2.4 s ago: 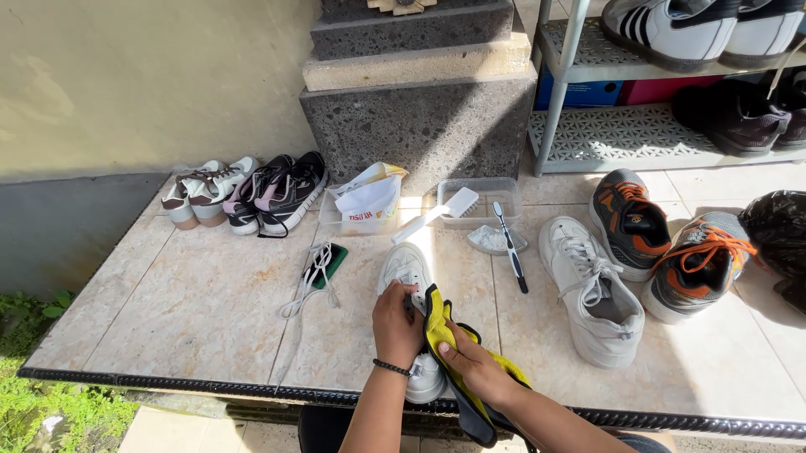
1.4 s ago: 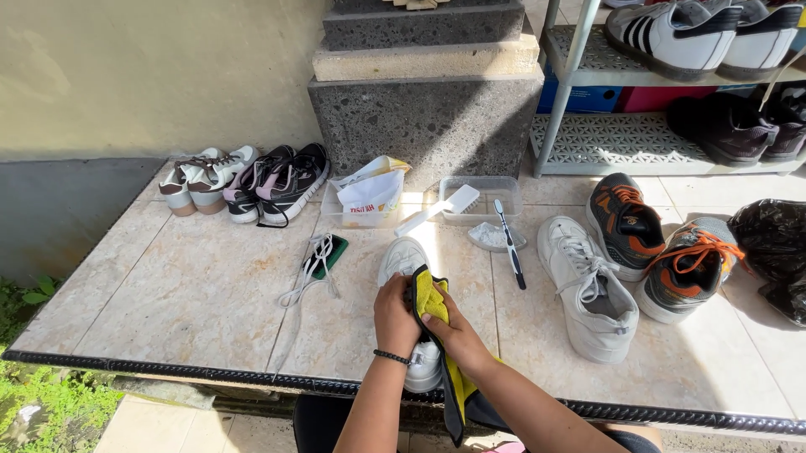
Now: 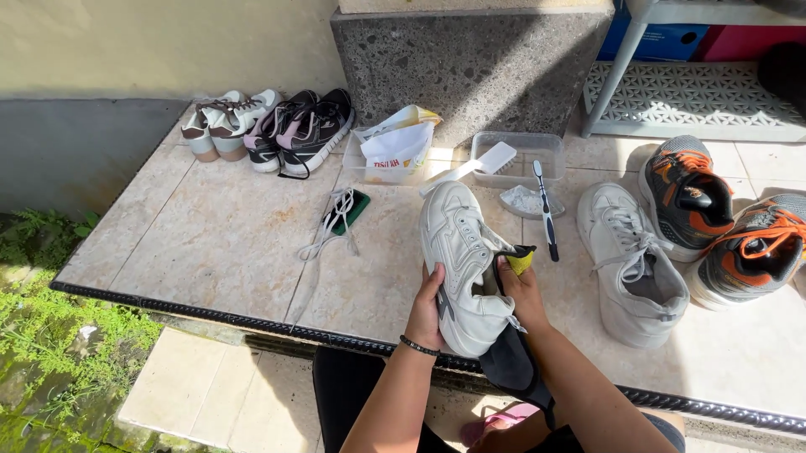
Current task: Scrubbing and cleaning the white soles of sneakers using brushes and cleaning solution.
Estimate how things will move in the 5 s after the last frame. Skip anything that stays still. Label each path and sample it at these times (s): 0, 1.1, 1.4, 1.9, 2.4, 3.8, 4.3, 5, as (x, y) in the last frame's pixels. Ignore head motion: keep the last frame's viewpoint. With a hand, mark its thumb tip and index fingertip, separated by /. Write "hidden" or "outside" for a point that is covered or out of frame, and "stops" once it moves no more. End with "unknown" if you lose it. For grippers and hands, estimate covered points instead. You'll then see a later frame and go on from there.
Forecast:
white sneaker without laces: (462, 269) (447, 253) (463, 255) (470, 253) (462, 258) (459, 288) (458, 287) (464, 295)
yellow and dark gray cloth: (511, 321) (501, 273) (514, 244) (518, 242) (508, 250) (507, 265) (506, 269) (498, 262)
left hand: (439, 260)/(430, 242) (457, 273)/(429, 236) (479, 283)/(455, 242) (485, 281)/(462, 240) (474, 275)/(447, 237) (465, 229)/(444, 206) (463, 228)/(440, 203) (469, 240)/(411, 208)
right hand: (499, 259)/(493, 259) (476, 232)/(471, 220) (490, 187)/(484, 186) (493, 196)/(485, 188) (476, 213)/(480, 204) (457, 235)/(461, 227) (458, 253)/(463, 249) (457, 266)/(442, 240)

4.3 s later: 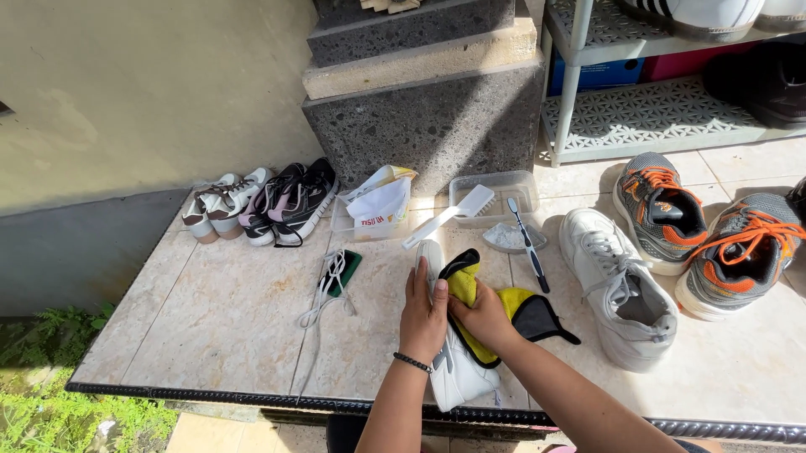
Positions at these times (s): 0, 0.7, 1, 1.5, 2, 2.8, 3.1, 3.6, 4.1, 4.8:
yellow and dark gray cloth: (496, 308) (487, 302) (476, 292) (476, 283) (472, 292) (485, 293) (491, 302) (498, 314) (498, 323) (499, 339)
left hand: (442, 276)/(421, 254) (449, 288)/(394, 263) (457, 292)/(394, 261) (462, 292)/(401, 260) (461, 292)/(400, 261) (452, 298)/(403, 259) (444, 297)/(401, 259) (438, 296)/(408, 262) (435, 297)/(415, 262) (428, 297)/(430, 263)
right hand: (447, 299)/(452, 294) (448, 312)/(430, 288) (424, 282)/(429, 264) (431, 242)/(430, 250) (421, 274)/(427, 262) (430, 273)/(446, 288) (437, 297)/(445, 306) (452, 324)/(447, 323) (455, 331)/(455, 333) (466, 378)/(462, 374)

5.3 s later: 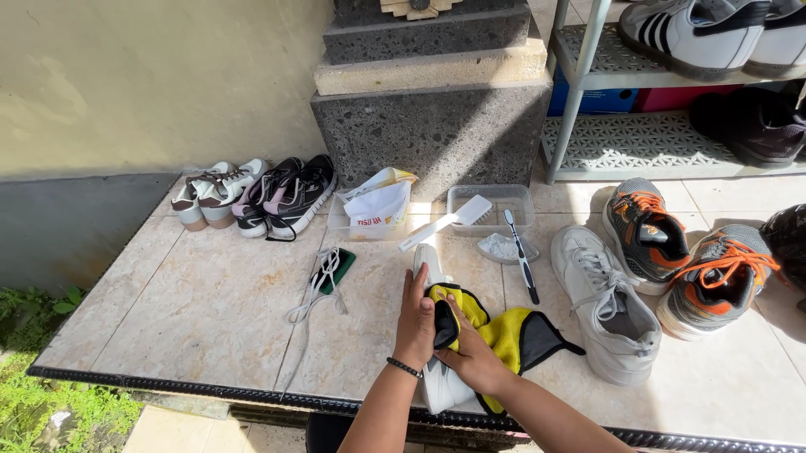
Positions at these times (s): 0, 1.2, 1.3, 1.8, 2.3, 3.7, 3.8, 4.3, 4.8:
white sneaker without laces: (437, 337) (438, 332) (439, 331) (440, 331) (440, 331) (442, 327) (441, 325) (422, 310) (431, 309)
yellow and dark gray cloth: (496, 337) (497, 347) (499, 343) (504, 348) (505, 345) (513, 353) (512, 351) (540, 327) (503, 339)
left hand: (425, 303)/(424, 265) (431, 287)/(426, 265) (431, 286)/(427, 265) (437, 289)/(428, 264) (436, 286)/(427, 263) (447, 301)/(428, 265) (441, 299)/(422, 264) (393, 314)/(361, 280) (418, 319)/(378, 277)
right hand: (431, 347)/(432, 304) (456, 359)/(473, 373) (448, 338)/(446, 353) (464, 370)/(481, 378) (457, 354)/(472, 370) (461, 354)/(469, 349) (473, 346)/(471, 336) (565, 312)/(551, 294) (467, 345)/(463, 324)

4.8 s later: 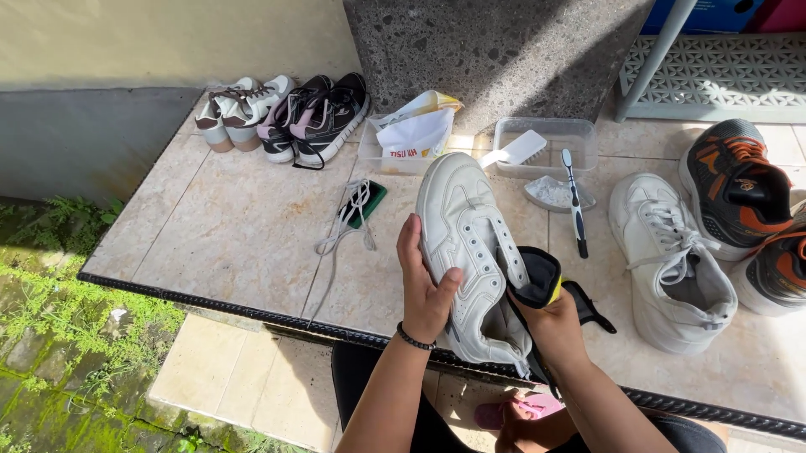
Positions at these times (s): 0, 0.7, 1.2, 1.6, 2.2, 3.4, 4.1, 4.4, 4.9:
white sneaker without laces: (472, 258) (472, 273) (473, 278) (473, 279) (477, 281) (475, 277) (472, 276) (444, 271) (408, 258)
yellow and dark gray cloth: (547, 296) (553, 299) (547, 289) (520, 287) (522, 283) (529, 266) (537, 260) (528, 252) (532, 270)
left hand: (457, 267)/(415, 217) (474, 294)/(476, 265) (459, 233)/(470, 227) (483, 224)/(478, 219) (483, 226)/(471, 223) (470, 249)/(466, 230) (439, 256)/(445, 236) (400, 262)/(401, 252) (356, 258)/(348, 247)
right hand: (504, 298)/(502, 275) (500, 283)/(511, 263) (540, 265)/(539, 251) (478, 237)/(479, 241) (473, 232)/(474, 236) (500, 238)/(498, 225) (536, 223)/(533, 216) (564, 209)/(543, 199) (533, 223)/(561, 199)

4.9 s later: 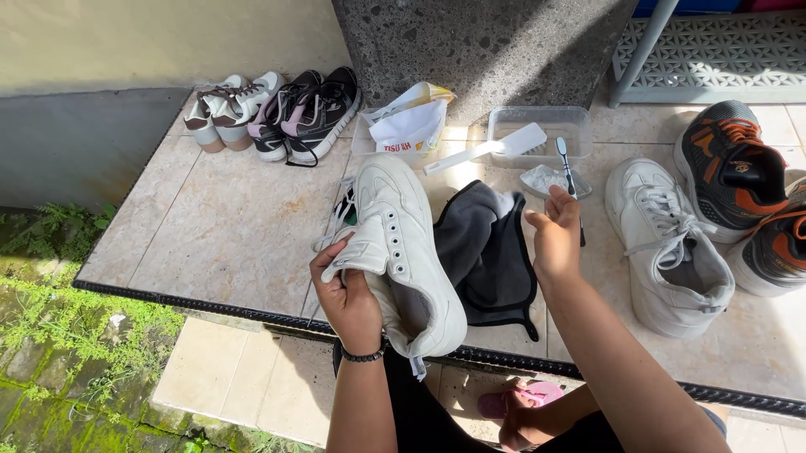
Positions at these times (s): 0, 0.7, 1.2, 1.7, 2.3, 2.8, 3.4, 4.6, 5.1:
white sneaker without laces: (403, 255) (480, 259) (488, 256) (492, 255) (492, 256) (490, 257) (490, 258) (489, 255) (488, 249)
black and white toothbrush: (569, 184) (567, 190) (574, 153) (568, 151) (571, 153) (566, 149) (563, 166) (582, 161) (518, 201)
left hand: (350, 258)/(342, 248) (439, 236)/(448, 218) (480, 229)/(477, 190) (498, 229)/(479, 219) (490, 225)/(472, 213) (491, 227)/(472, 215) (492, 225)/(471, 215) (464, 219)/(452, 201) (450, 210)/(450, 215)
right hand: (527, 214)/(554, 189) (558, 226)/(581, 207) (579, 179)/(586, 166) (575, 172)/(580, 156) (574, 175)/(578, 159) (575, 165)/(573, 149) (567, 192)/(575, 175) (587, 184)/(573, 179) (533, 214)/(518, 218)

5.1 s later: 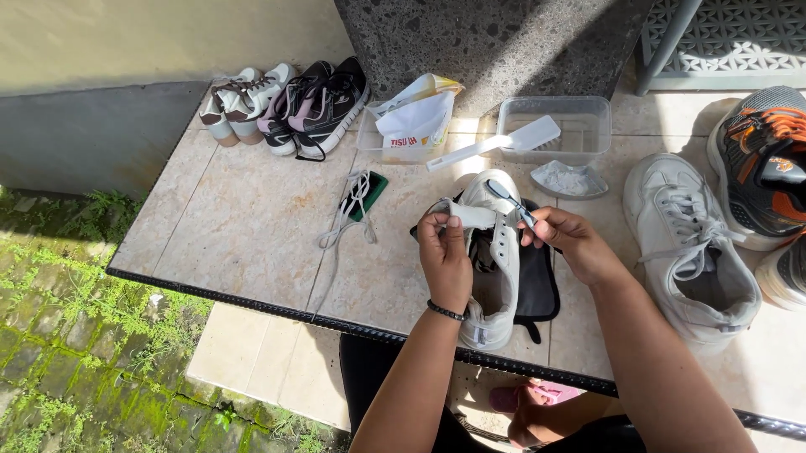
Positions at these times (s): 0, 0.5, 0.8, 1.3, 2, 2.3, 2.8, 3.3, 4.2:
black and white toothbrush: (519, 209) (514, 220) (515, 226) (514, 218) (525, 193) (535, 179) (541, 171) (526, 180) (524, 190)
left hand: (447, 217)/(448, 221) (450, 223)/(454, 220) (448, 224)/(454, 229) (444, 224)/(452, 228) (434, 221)/(446, 219) (435, 224)/(447, 218) (447, 228)/(458, 233) (477, 240)/(458, 241) (506, 241)/(481, 222)
right hand: (537, 221)/(521, 225) (532, 230)/(528, 222) (534, 233)/(531, 226) (536, 218)/(534, 215) (545, 201)/(547, 201) (554, 190)/(549, 189) (559, 201)/(554, 186) (548, 207)/(547, 197) (555, 211)/(557, 197)

